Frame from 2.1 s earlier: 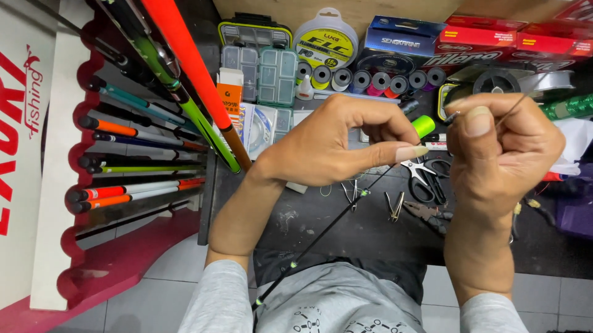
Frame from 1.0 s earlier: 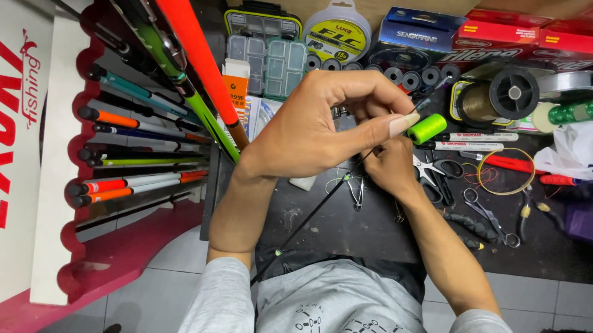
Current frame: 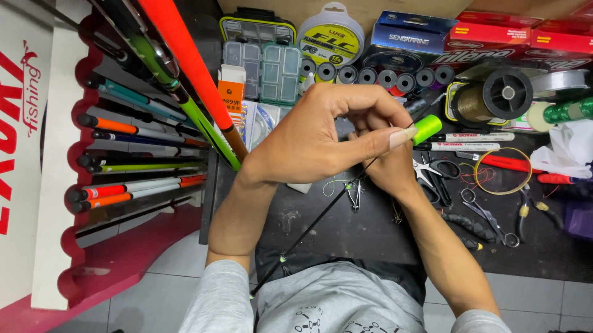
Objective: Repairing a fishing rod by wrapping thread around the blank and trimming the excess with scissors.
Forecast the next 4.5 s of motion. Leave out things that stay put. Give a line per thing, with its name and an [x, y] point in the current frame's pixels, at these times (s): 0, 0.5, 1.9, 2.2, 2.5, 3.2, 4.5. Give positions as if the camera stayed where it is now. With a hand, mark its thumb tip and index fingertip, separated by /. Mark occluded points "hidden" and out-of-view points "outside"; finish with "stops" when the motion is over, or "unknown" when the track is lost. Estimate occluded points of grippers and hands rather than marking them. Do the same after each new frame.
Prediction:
thin black fishing rod with green wraps: [322, 213] [329, 218] [338, 224] [339, 224] [338, 225] [325, 216] [326, 218]
thin metal needle tool: hidden [528, 83] [470, 136] [469, 138] [495, 130] hidden hidden
left hand: [404, 136]/[411, 133] [409, 141]/[413, 139] [411, 146]/[418, 142] [412, 146]/[419, 141] [412, 146]/[417, 142] [406, 136]/[412, 134] [408, 138]/[416, 134]
right hand: [368, 135]/[379, 149] [557, 109]/[554, 111] [513, 149]/[521, 143] [513, 147]/[520, 144] [546, 143]/[544, 144] [378, 131]/[386, 131] [370, 129]/[371, 135]

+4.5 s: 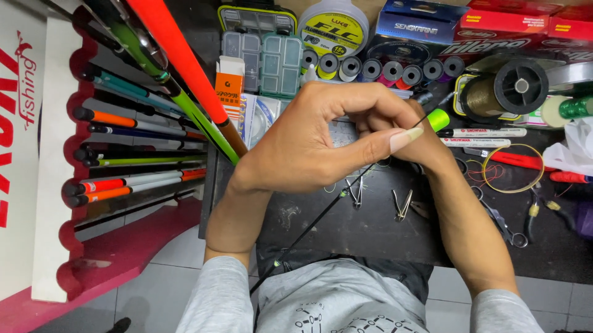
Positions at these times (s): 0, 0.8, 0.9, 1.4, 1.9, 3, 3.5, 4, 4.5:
thin black fishing rod with green wraps: [319, 218] [333, 227] [333, 228] [335, 228] [335, 229] [336, 229] [334, 226] [325, 227] [318, 235]
thin metal needle tool: hidden [517, 144] [499, 145] [477, 133] [477, 133] [488, 129] [527, 108] hidden hidden
left hand: [407, 135]/[416, 130] [416, 142]/[422, 139] [417, 143]/[423, 139] [419, 141]/[424, 138] [418, 141]/[424, 137] [418, 142]/[423, 139] [415, 143]/[422, 136] [414, 141]/[422, 137] [404, 147]/[419, 140]
right hand: [372, 123]/[373, 130] [568, 152]/[568, 147] [550, 157]/[554, 152] [532, 144]/[530, 145] [532, 146]/[532, 145] [537, 143]/[541, 143] [584, 131]/[575, 133] [468, 123]/[470, 129] [383, 156]/[387, 162]

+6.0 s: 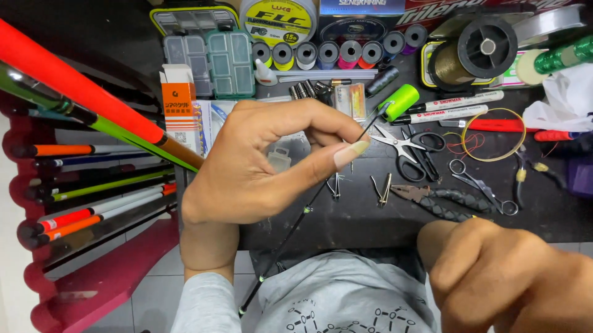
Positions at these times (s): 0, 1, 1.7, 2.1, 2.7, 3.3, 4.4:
thin black fishing rod with green wraps: [290, 236] [303, 227] [305, 227] [307, 227] [298, 232] [282, 240] [313, 229]
left hand: [355, 147]/[359, 143] [359, 143]/[364, 140] [360, 144]/[366, 140] [360, 143]/[368, 141] [360, 140]/[369, 135] [360, 133]/[370, 129] [389, 150]/[396, 148]
right hand: outside/[543, 321] [486, 328]/[576, 319] [491, 332]/[565, 325] [487, 326]/[576, 312] [547, 289]/[550, 292] [431, 219]/[420, 210] [272, 288]/[274, 289]

